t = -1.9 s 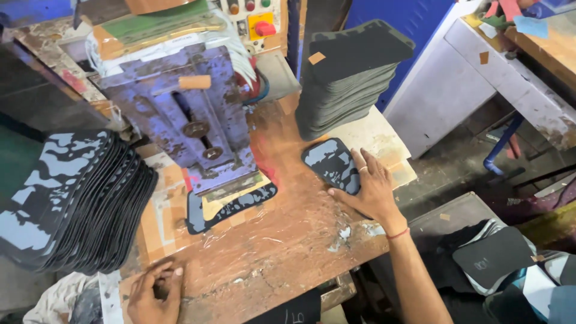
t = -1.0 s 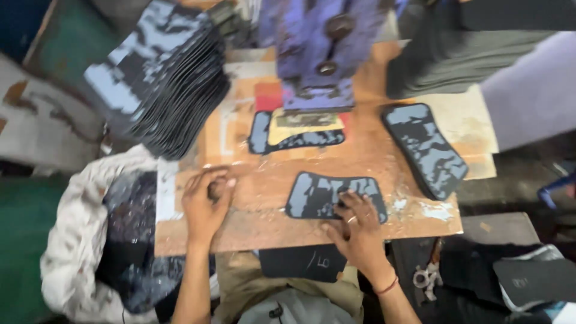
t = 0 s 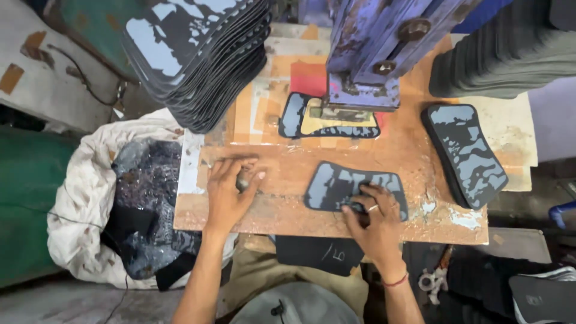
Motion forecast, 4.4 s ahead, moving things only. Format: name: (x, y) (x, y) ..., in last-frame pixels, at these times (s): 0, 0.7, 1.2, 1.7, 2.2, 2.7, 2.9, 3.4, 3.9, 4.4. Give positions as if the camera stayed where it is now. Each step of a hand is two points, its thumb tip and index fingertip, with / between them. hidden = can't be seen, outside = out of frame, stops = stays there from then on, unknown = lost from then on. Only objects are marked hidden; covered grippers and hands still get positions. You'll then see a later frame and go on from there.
black and grey camouflage panel: (328, 128) (328, 131) (225, 184) (235, 177) (196, 115) (187, 29) stops
black and grey camouflage panel: (355, 191) (326, 187) (329, 133) (326, 133) (326, 133) (326, 133) (324, 134) (219, 195) (246, 203) (240, 195)
black and grey camouflage panel: (466, 153) (466, 153) (466, 153) (466, 153) (456, 150) (358, 199) (334, 185) (334, 159) (328, 136) (328, 134)
left hand: (261, 177)/(254, 164) (295, 117)/(283, 121) (202, 194)/(202, 189) (209, 189)/(207, 190) (166, 139)/(169, 132) (236, 131)/(214, 103) (278, 130)/(264, 114) (181, 191)/(185, 193) (212, 189)/(214, 183) (199, 188)/(199, 170)
right hand: (349, 208)/(357, 202) (310, 211)/(317, 196) (296, 174)/(308, 138) (305, 205)/(310, 173) (420, 173)/(466, 151) (340, 218)/(354, 191) (321, 203)/(329, 181) (299, 210)/(308, 171) (290, 186)/(302, 150) (334, 222)/(341, 194)

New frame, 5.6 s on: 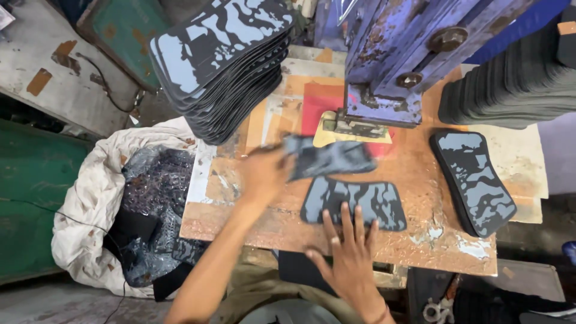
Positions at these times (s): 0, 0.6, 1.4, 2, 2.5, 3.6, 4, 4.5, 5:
black and grey camouflage panel: (326, 157) (266, 189) (222, 82) (213, 58) stops
black and grey camouflage panel: (354, 203) (343, 149) (338, 157) (346, 143) (261, 198) (218, 199) stops
black and grey camouflage panel: (474, 181) (474, 181) (469, 175) (371, 201) (364, 209) (372, 206) (372, 206) (372, 206) (348, 190)
left hand: (293, 157)/(289, 149) (231, 190)/(227, 199) (164, 115)/(156, 76) (296, 143)/(282, 123) (216, 214)/(213, 213) (307, 172)/(298, 146) (315, 172)/(303, 137) (345, 192)/(338, 155) (284, 192)/(283, 164)
right hand: (311, 247)/(328, 212) (300, 180)/(312, 149) (447, 193)/(492, 179) (358, 226)/(375, 197) (357, 226)/(368, 208) (419, 254)/(404, 246) (429, 259)/(418, 249) (479, 255)/(480, 254) (312, 232)/(325, 194)

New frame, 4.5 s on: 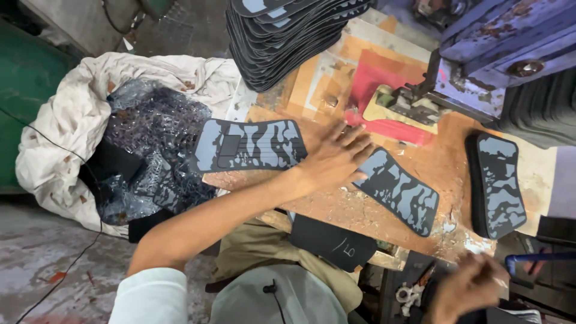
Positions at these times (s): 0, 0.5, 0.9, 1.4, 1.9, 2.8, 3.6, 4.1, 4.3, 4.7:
black and grey camouflage panel: (250, 146) (250, 146) (250, 146) (250, 146) (235, 167) (228, 173) (287, 154) (287, 156) stops
black and grey camouflage panel: (396, 191) (381, 173) (383, 123) (377, 127) stops
left hand: (367, 175)/(370, 134) (315, 159)/(321, 129) (319, 119)/(341, 100) (233, 143)/(196, 99) (194, 164)/(192, 157) (187, 173)/(186, 160) (242, 151)/(248, 138) (243, 154)/(246, 137) (241, 153)/(243, 135) (246, 151)/(249, 130)
right hand: (475, 262)/(476, 261) (332, 207)/(355, 171) (333, 156)/(352, 121) (348, 212)/(363, 182) (353, 220)/(363, 198) (360, 220)/(369, 205) (387, 256)/(391, 249) (383, 254)/(394, 247) (383, 257)/(391, 251) (398, 252)/(390, 243)

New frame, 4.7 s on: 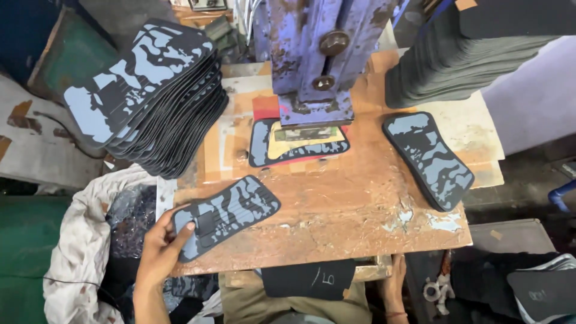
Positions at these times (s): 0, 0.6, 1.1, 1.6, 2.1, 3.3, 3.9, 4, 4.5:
black and grey camouflage panel: (225, 216) (158, 259) stops
black and grey camouflage panel: (298, 148) (299, 152) (241, 200) (229, 202) (237, 235) (253, 227) (211, 246) (218, 250) (218, 250)
black and grey camouflage panel: (429, 159) (429, 159) (429, 159) (429, 159) (429, 159) (413, 145) (315, 204) (300, 173) (293, 155)
left hand: (192, 226)/(189, 207) (264, 134)/(251, 130) (207, 199)/(204, 193) (197, 208)/(201, 194) (191, 264)/(202, 254) (224, 220)/(214, 199) (192, 234)/(169, 197) (222, 207)/(208, 171) (246, 175)/(253, 153)
right hand: (398, 250)/(389, 243) (393, 236)/(396, 234) (351, 223)/(354, 223) (353, 224)/(357, 230) (354, 225)/(358, 230) (408, 169)/(424, 159) (288, 262)/(296, 220) (274, 224)/(280, 185) (263, 200)/(269, 163)

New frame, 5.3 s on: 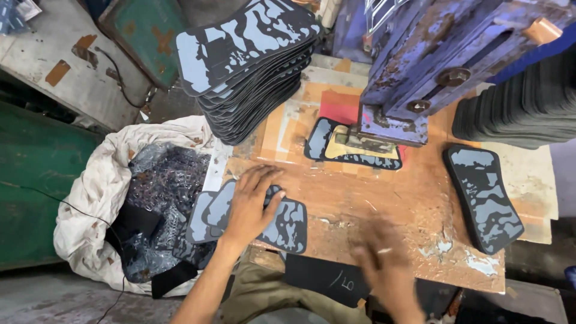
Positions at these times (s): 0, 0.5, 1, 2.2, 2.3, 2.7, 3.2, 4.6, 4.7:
black and grey camouflage panel: (352, 155) (352, 155) (359, 149) (292, 207) (293, 208) (290, 209) (289, 208) (295, 210) (297, 210)
left hand: (282, 192)/(279, 170) (279, 186)/(274, 169) (323, 135)/(305, 142) (260, 211)/(256, 195) (262, 212)/(257, 197) (263, 210)/(256, 186) stops
right hand: (362, 247)/(369, 226) (466, 205)/(487, 197) (457, 203)/(480, 192) (460, 210)/(484, 200) (463, 212)/(486, 199) (358, 218)/(369, 193) (310, 181)/(325, 152) (313, 187)/(320, 159) (315, 185)/(323, 158)

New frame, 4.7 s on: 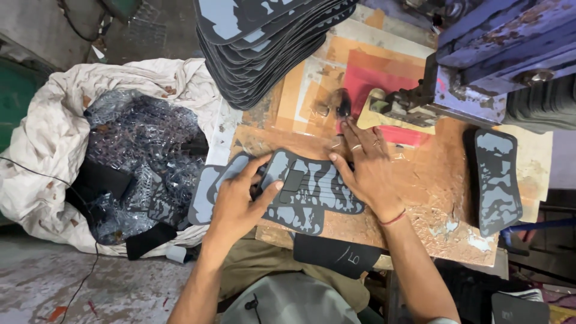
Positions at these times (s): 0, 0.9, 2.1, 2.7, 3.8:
thin red sheet: (368, 84) (364, 83) (393, 117) (373, 83) (367, 73)
left hand: (279, 183)/(269, 155) (335, 121)/(336, 91) (360, 77)/(358, 74) (359, 73)/(357, 69) (364, 49)/(370, 38)
right hand: (332, 155)/(345, 124) (399, 190)/(411, 172) (417, 147)/(427, 133) (414, 129)/(419, 127) (425, 131)/(426, 132)

